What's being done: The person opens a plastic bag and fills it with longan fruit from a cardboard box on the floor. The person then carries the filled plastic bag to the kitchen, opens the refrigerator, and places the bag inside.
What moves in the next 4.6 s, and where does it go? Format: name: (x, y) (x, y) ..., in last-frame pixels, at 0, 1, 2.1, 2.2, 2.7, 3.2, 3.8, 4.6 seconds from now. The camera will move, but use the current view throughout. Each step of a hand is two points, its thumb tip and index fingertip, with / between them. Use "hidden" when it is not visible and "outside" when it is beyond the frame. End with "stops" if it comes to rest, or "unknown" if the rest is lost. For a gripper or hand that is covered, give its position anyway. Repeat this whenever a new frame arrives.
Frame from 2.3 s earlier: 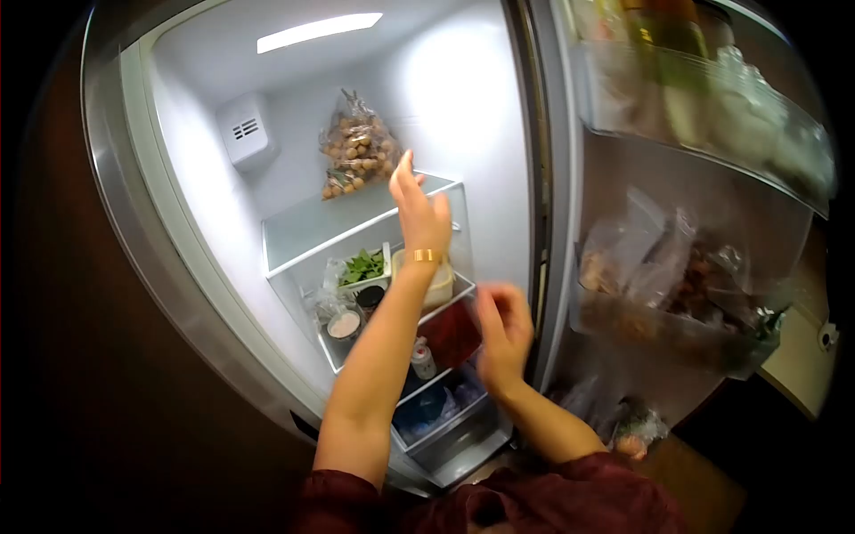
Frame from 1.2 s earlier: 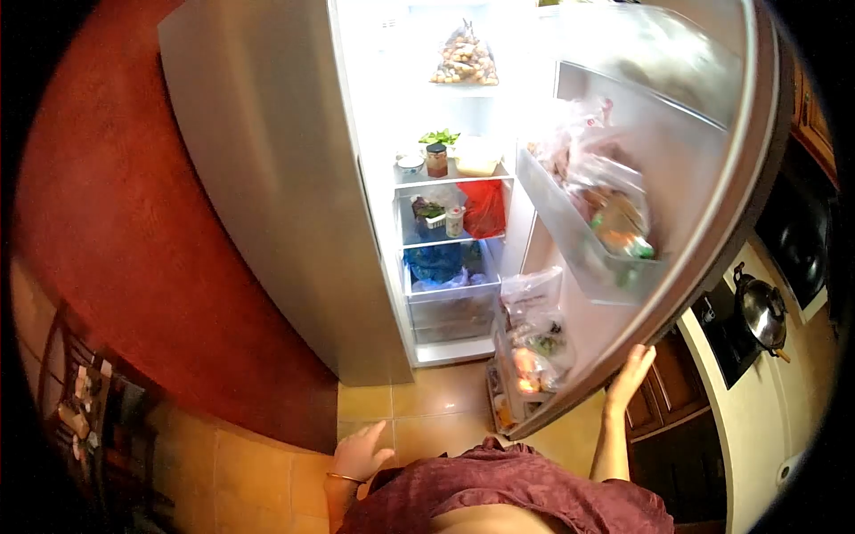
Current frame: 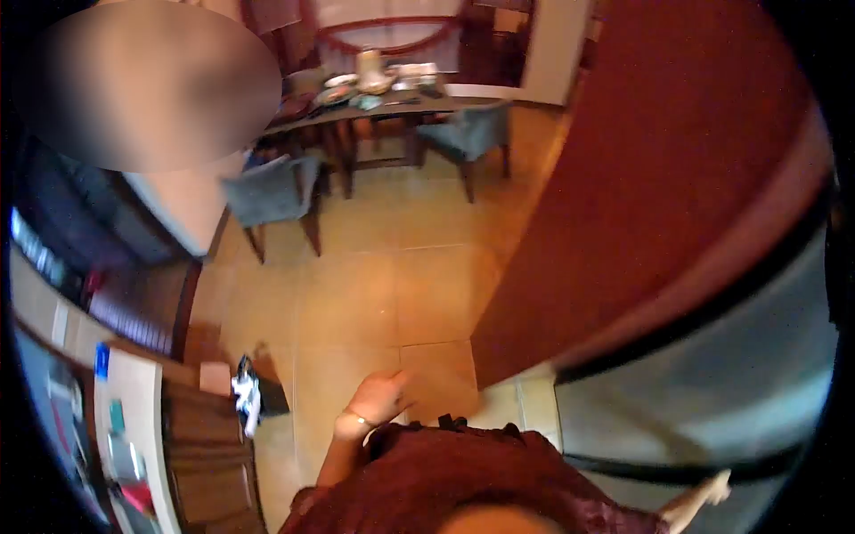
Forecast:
left hand: (413, 397)/(412, 370) (453, 152)/(461, 146) (634, 84)/(639, 83) (653, 103)/(658, 106) (638, 119)/(636, 122) (656, 112)/(656, 114) (686, 116)/(685, 116) (699, 106)/(699, 107)
right hand: (725, 472)/(719, 483) (486, 210)/(485, 214) (636, 98)/(639, 102) (648, 106)/(649, 109) (681, 80)/(679, 78) (691, 82)/(690, 82) (697, 89)/(696, 88) (721, 119)/(719, 120)

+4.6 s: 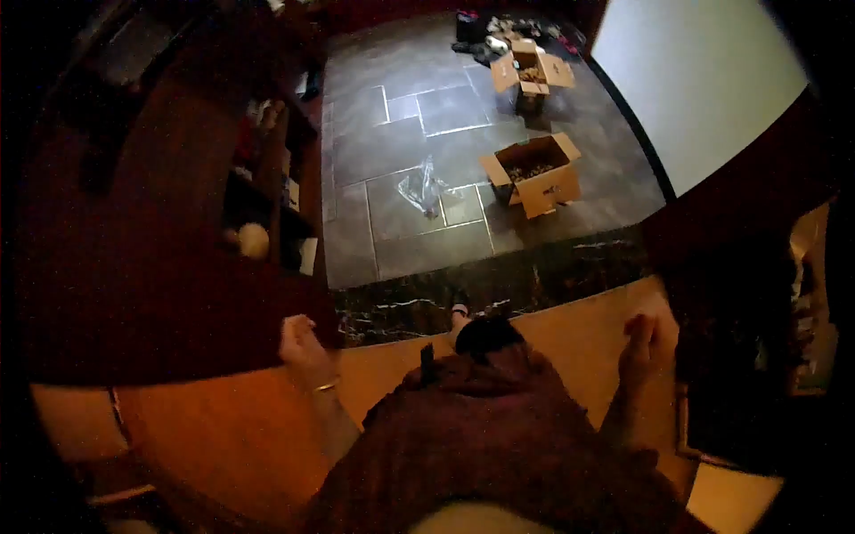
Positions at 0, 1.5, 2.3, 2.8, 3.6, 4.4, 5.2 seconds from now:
clear plastic bag: (422, 190) (422, 190) (422, 190) (422, 190) (462, 152) (478, 113) (523, 91)
left hand: (297, 318)/(307, 326) outside (458, 43)/(455, 46) (490, 114)/(490, 116) (496, 110)/(506, 117) (495, 96)/(506, 97) (532, 71)/(539, 67)
right hand: (648, 312)/(631, 322) (464, 62)/(465, 67) (389, 111)/(396, 120) (447, 198)/(451, 210) (469, 137)/(479, 145) (486, 97)/(484, 105) (515, 101)/(519, 101)

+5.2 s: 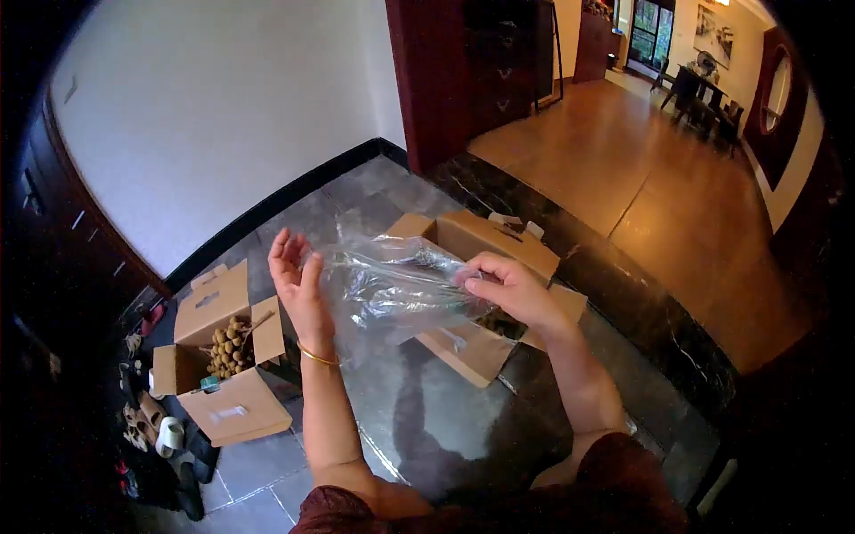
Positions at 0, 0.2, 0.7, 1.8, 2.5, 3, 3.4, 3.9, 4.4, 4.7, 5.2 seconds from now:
clear plastic bag: (394, 283) (416, 291) (435, 320) (436, 325) (445, 324) (437, 325) (437, 323) (441, 307) (429, 261) (427, 284) (439, 281)
left hand: (312, 256)/(291, 233) (391, 280)/(366, 223) (410, 304)/(412, 298) (433, 307)/(426, 293) (422, 307)/(420, 287) (424, 308)/(422, 280) (413, 283)/(411, 260) (441, 290)/(428, 285) (352, 254)/(365, 254) (387, 252)/(393, 250) (457, 303)/(437, 270)
right hand: (470, 281)/(457, 276) (474, 297)/(452, 287) (489, 328)/(461, 292) (447, 291)/(446, 296) (443, 301)/(443, 300) (437, 302)/(447, 304) (438, 295)/(440, 299) (440, 275)/(440, 278) (512, 231)/(500, 231) (459, 253)/(434, 277) (451, 270)/(446, 262)

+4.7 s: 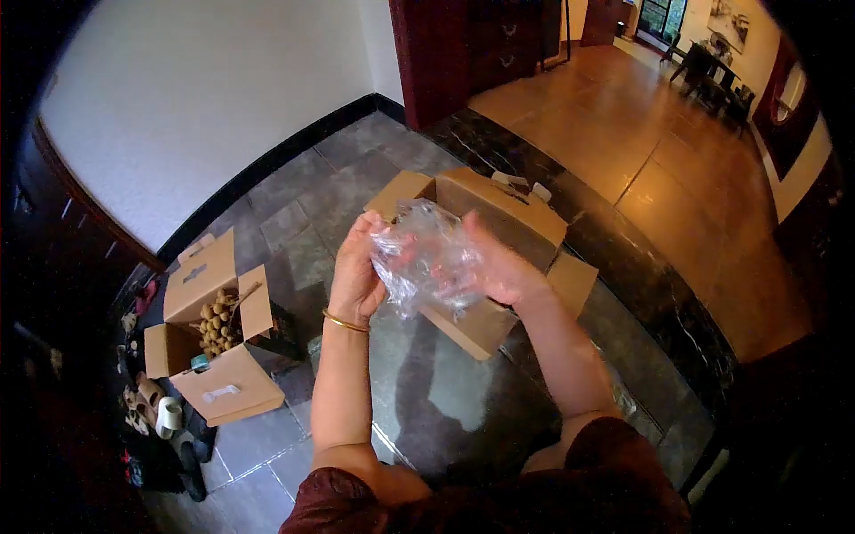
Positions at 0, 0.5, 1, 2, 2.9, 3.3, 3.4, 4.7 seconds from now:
clear plastic bag: (425, 256) (438, 252) (394, 271) (442, 259) (400, 263) (377, 317) (368, 312) (403, 312)
left hand: (377, 217)/(385, 214) (458, 276)/(436, 238) (335, 238)/(340, 233) (417, 244)/(421, 236) (357, 242)/(365, 252) (336, 252)/(349, 248) (337, 247)/(350, 241) (357, 268)/(368, 265)
right hand: (463, 219)/(432, 245) (453, 238)/(446, 229) (431, 280)/(432, 252) (460, 247)/(452, 232) (368, 290)/(369, 275) (385, 345)/(382, 337) (382, 322)/(378, 319) (483, 256)/(483, 259)

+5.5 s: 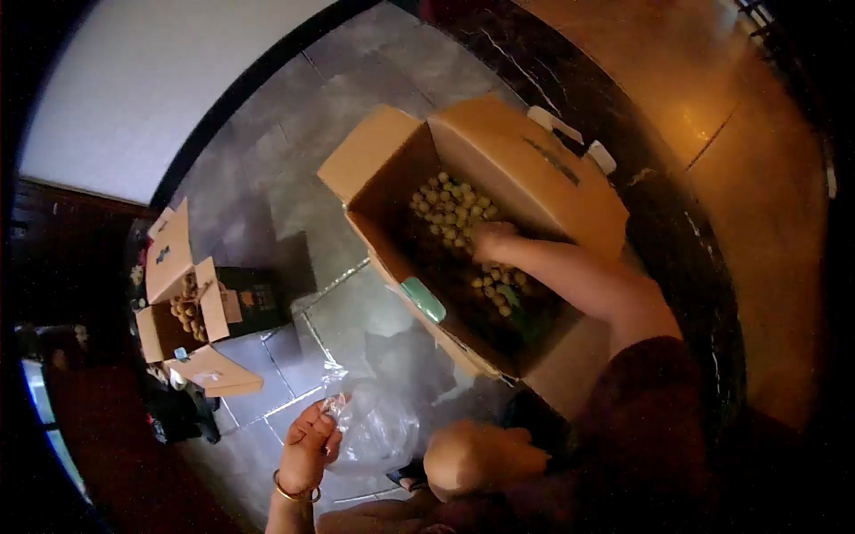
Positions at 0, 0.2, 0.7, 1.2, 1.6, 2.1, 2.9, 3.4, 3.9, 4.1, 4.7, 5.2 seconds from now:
clear plastic bag: (371, 421) (379, 431) (369, 421) (354, 435) (362, 442) (376, 469) (373, 447) (363, 432) (353, 430) (352, 433) (330, 436) (286, 445)
bunch of longan fruit: hidden hidden hidden hidden hidden hidden hidden hidden (507, 249) (522, 252) (504, 217) (347, 460)
left hand: (330, 415)/(343, 399) (338, 421)/(357, 408) (319, 422)/(336, 413) (319, 427)/(336, 420) (323, 436)/(341, 427) (335, 458)/(354, 448) (319, 443)/(339, 434) (315, 417)/(335, 407) (300, 418)/(318, 406) (293, 414)/(312, 401) (280, 412)/(297, 389) (267, 430)/(281, 404)
right hand: (484, 259)/(485, 259) (482, 259)/(479, 256) (474, 250)/(480, 246) (470, 239)/(474, 236) (470, 237)/(478, 233) (483, 237)/(494, 231) (494, 255)/(482, 241) (507, 278)/(496, 214) (514, 246)/(507, 210) (514, 250)/(508, 232) (509, 200)/(498, 125) (344, 461)/(319, 421)

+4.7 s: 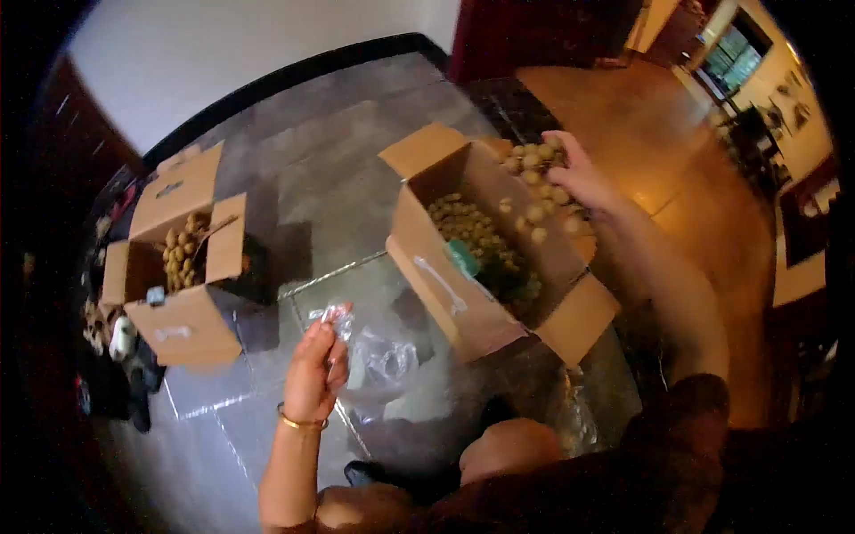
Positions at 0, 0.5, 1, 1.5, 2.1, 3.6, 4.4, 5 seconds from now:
clear plastic bag: (374, 360) (323, 366) (292, 350) (336, 306) (332, 335) (359, 376) (409, 353) (377, 361)
bunch of longan fruit: (541, 190) (406, 372) (341, 344) (355, 321) (349, 320) (368, 381) (409, 354) (370, 366)
sprig of green leaves: (513, 287) (513, 287) (513, 287) (513, 287) (513, 287) (513, 287) (483, 264) (362, 206)
left hand: (328, 324)/(345, 308) (313, 337)/(332, 314) (353, 375)/(371, 345) (364, 376)/(349, 328) (372, 370)/(377, 350) (326, 387)/(326, 365) (368, 349)/(370, 347) (340, 350)/(353, 350)
right hand: (549, 175)/(545, 139) (413, 362)/(374, 335) (336, 352)/(323, 351) (367, 308)/(344, 309) (344, 313)/(327, 311) (373, 394)/(367, 385) (485, 265)/(478, 263) (348, 182)/(341, 182)

